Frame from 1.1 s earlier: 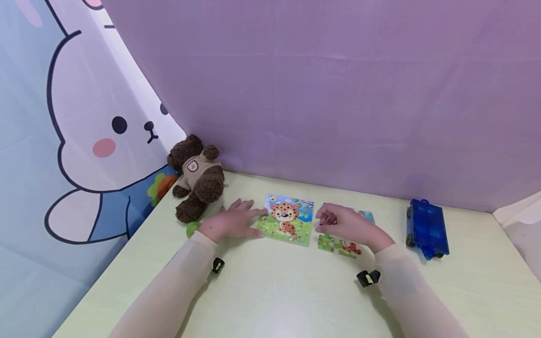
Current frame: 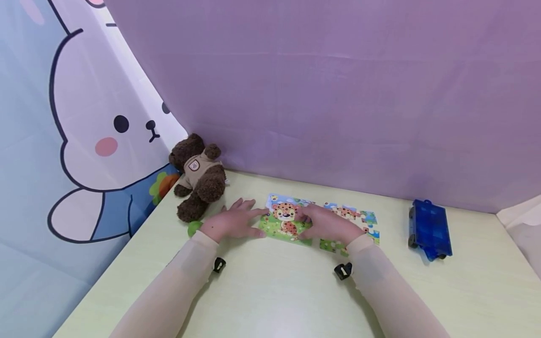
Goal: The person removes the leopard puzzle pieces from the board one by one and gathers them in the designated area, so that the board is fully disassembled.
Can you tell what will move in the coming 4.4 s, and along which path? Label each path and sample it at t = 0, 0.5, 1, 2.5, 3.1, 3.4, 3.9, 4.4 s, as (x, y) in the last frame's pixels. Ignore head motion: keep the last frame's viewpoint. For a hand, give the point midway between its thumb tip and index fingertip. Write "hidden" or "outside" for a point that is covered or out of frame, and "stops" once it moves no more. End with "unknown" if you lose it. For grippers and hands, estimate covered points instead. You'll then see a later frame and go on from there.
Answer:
green corner puzzle piece: (303, 238) (303, 235) (303, 235) (312, 223) (349, 223) (366, 233) (374, 254) (372, 254)
right hand: (294, 232) (293, 233) (293, 233) (309, 222) (342, 224) (360, 232) (369, 249) (365, 250)

